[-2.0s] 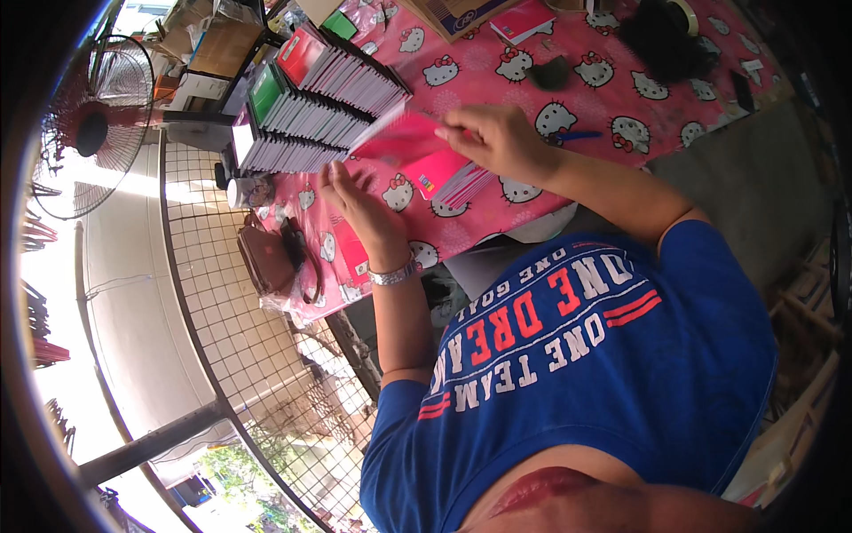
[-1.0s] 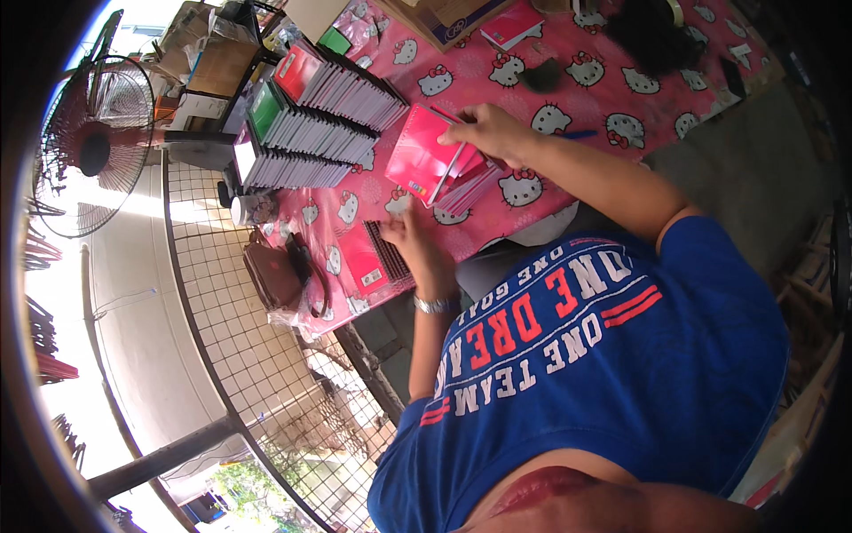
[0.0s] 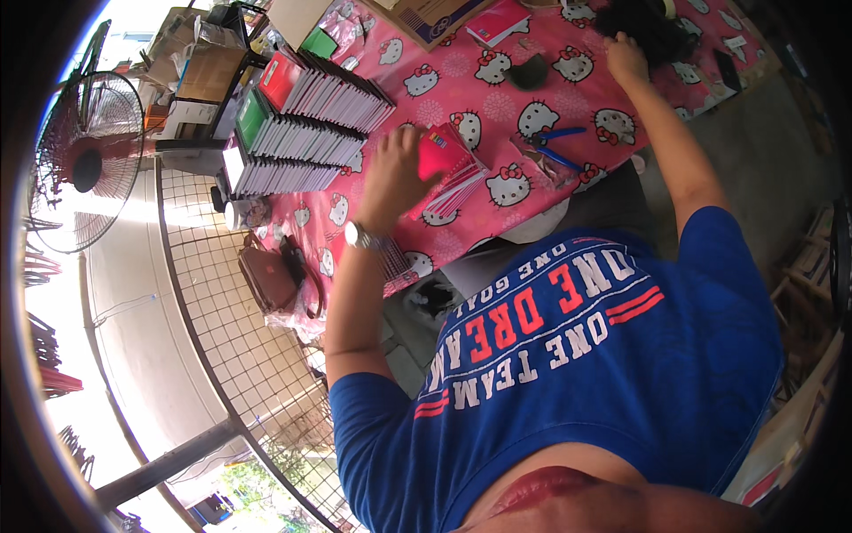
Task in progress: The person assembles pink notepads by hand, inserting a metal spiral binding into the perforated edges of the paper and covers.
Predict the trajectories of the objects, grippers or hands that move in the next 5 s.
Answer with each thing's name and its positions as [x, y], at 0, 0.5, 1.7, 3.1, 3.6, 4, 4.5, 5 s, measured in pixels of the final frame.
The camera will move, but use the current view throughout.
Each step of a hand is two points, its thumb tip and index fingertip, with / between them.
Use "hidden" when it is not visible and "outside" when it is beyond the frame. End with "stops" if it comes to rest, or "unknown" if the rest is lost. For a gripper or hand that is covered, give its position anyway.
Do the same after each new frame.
white paper sheets: hidden hidden hidden [426, 148] [496, 42] outside outside outside
left hand: [438, 175]/[426, 131] [405, 165]/[403, 149] [431, 184]/[406, 123] [424, 175]/[415, 126] [416, 163]/[411, 124] [415, 168]/[409, 133] stops
right hand: [607, 51]/[606, 42] [459, 129]/[439, 115] [465, 149]/[436, 142] [451, 150]/[442, 138] [521, 19]/[521, 12] outside outside [450, 144]/[462, 86]

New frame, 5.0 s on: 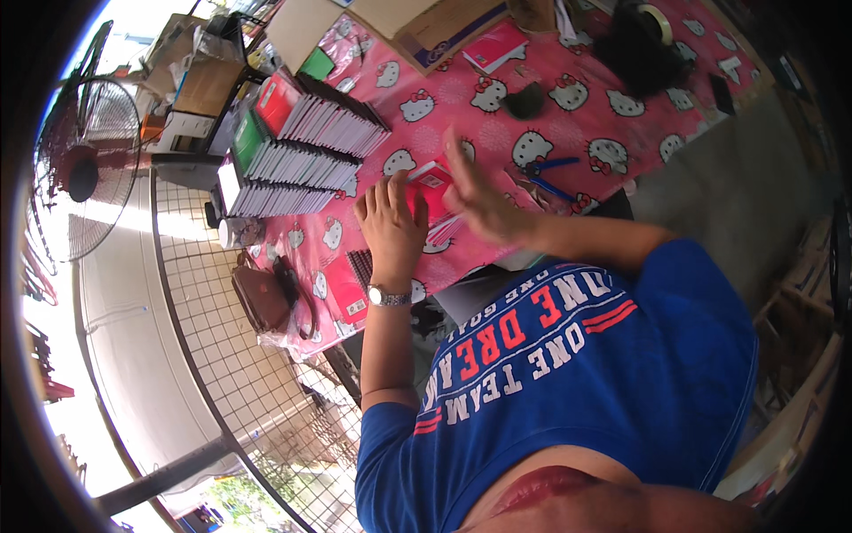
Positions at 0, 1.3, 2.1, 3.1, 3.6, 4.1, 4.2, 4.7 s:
pink notepad: [429, 188] [416, 220] [428, 219] [417, 206] [410, 196] [410, 202] [412, 196] [398, 173]
blue-handled pliers: [546, 175] [546, 175] [546, 175] [546, 175] [546, 175] [546, 175] [546, 175] [530, 193]
dark green pad: [524, 100] [524, 100] [524, 100] [424, 159] [402, 162] [398, 156] [413, 150] [511, 110]
black metal spiral: hidden [434, 182] [432, 189] [425, 183] [415, 173] [414, 179] [415, 172] [393, 155]
left hand: [415, 196]/[403, 172] [421, 192]/[417, 182] [426, 203]/[417, 185] [422, 192]/[406, 176] [401, 190]/[391, 179] [403, 185]/[390, 175] [399, 181]/[388, 172] [384, 184]/[385, 179]
right hand: [444, 179]/[456, 118] [447, 176]/[426, 174] [438, 191]/[421, 169] [437, 157]/[411, 163] [415, 158]/[393, 164] [415, 160]/[388, 168] [436, 144]/[416, 141] [536, 203]/[526, 169]

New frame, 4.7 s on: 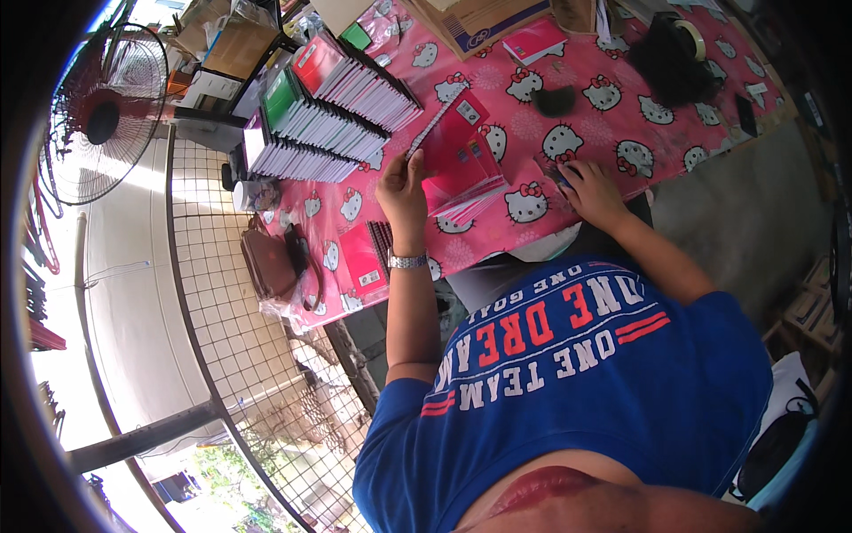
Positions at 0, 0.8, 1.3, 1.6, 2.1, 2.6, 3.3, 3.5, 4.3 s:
pink notepad: [449, 131] [356, 204] [365, 254] [357, 249] stops
blue-handled pliers: [563, 181] [518, 147] [570, 155] stops
black metal spiral: [437, 121] [330, 211] [358, 234] [375, 247] stops
left hand: [418, 154]/[419, 149] [355, 235]/[347, 227] [394, 235]/[381, 225] [446, 201]/[450, 183] [427, 162]/[423, 122] [435, 190]/[442, 139] stops
right hand: [562, 197]/[557, 162] [514, 162]/[506, 135] [538, 133]/[534, 113] [512, 147]/[499, 134] [474, 152]/[451, 133] [478, 138]/[447, 133] [465, 147]/[457, 140] [465, 139]/[453, 133] [467, 144]/[452, 134]

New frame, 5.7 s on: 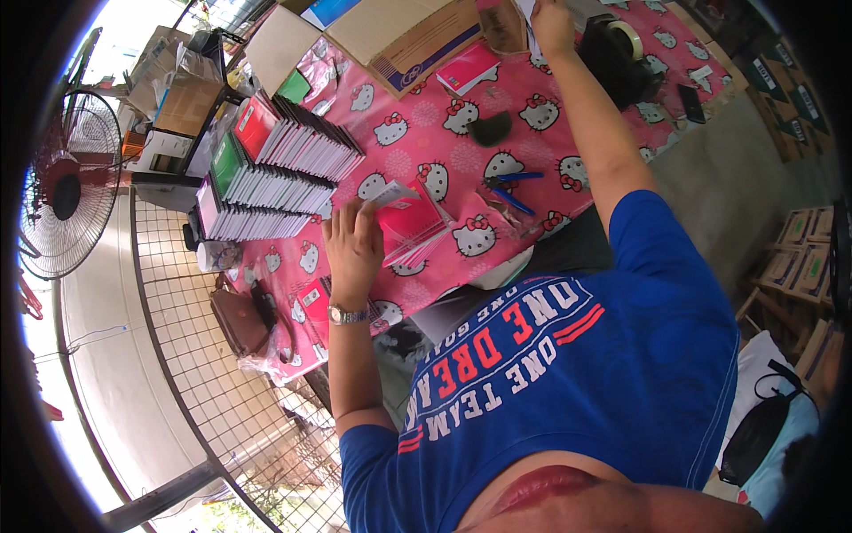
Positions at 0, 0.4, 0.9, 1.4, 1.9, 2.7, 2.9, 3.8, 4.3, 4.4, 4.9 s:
dark green pad: [490, 128] [490, 128] [490, 128] [490, 128] [490, 128] [490, 128] [490, 128] [479, 129] [406, 189] [400, 183] [374, 194]
white paper sheets: [528, 19] [534, 24] [535, 15] [535, 37] stops
black metal spiral: hidden hidden hidden hidden hidden [421, 199] [418, 200] [420, 216] [406, 206] [403, 206] [395, 199]
left hand: [373, 218]/[373, 200] [377, 224]/[374, 205] [380, 221]/[375, 199] [390, 216]/[377, 200] [404, 217]/[396, 208] [409, 216]/[401, 207] [405, 211]/[399, 203] [409, 219]/[402, 205] [413, 214]/[388, 202] [403, 217]/[381, 204] [383, 216]/[367, 204]
right hand: [549, 5]/outside [537, 15]/[535, 4] [527, 16]/[533, 9] [445, 143]/[462, 103] [570, 84]/[574, 80] [426, 197]/[406, 195] [427, 191]/[408, 192] [467, 124]/[481, 107] [418, 195]/[401, 189] [421, 195]/[401, 191] [399, 183]/[373, 192]

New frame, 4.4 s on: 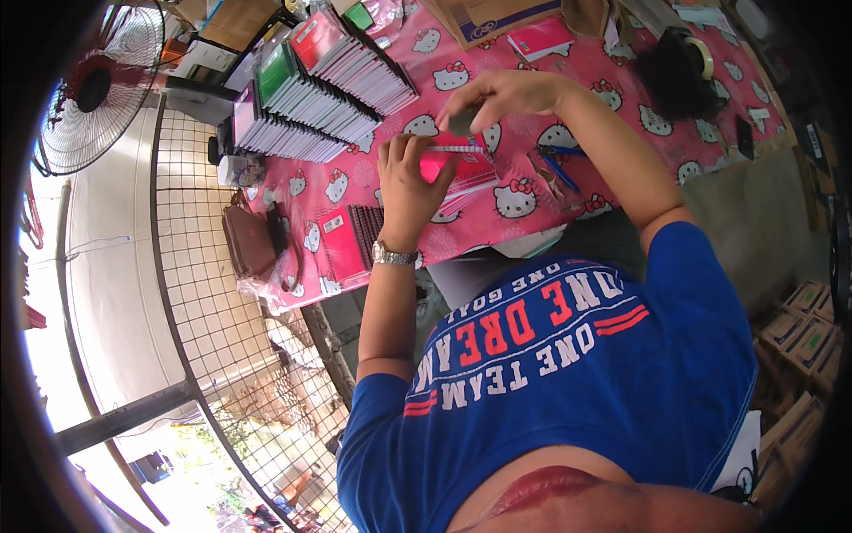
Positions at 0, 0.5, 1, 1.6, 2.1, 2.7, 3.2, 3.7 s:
pink notepad: [449, 159] [444, 152] [447, 156] [440, 132] [438, 137] [418, 131] [333, 244] hidden
blue-handled pliers: [555, 160] [555, 160] [555, 160] [550, 168] [442, 177] [435, 203] [556, 171] [570, 158]
dark green pad: [463, 121] [436, 124] [443, 112] [532, 110] stops
black metal spiral: [455, 148] [448, 141] [451, 140] [437, 113] [441, 115] [425, 121] [349, 242] hidden
left hand: [452, 160]/[434, 141] [431, 155]/[418, 139] [432, 150]/[417, 134] [401, 143]/[403, 142] [417, 144]/[406, 135] [393, 169]/[388, 148] [332, 221]/[323, 202] [493, 103]/[506, 88]
right hand: [480, 140]/[458, 132] [463, 121]/[431, 125] [455, 124]/[436, 124] [551, 177]/[556, 142] [462, 180]/[447, 137] [447, 189]/[425, 168] [536, 170]/[546, 140] [597, 33]/[608, 34]

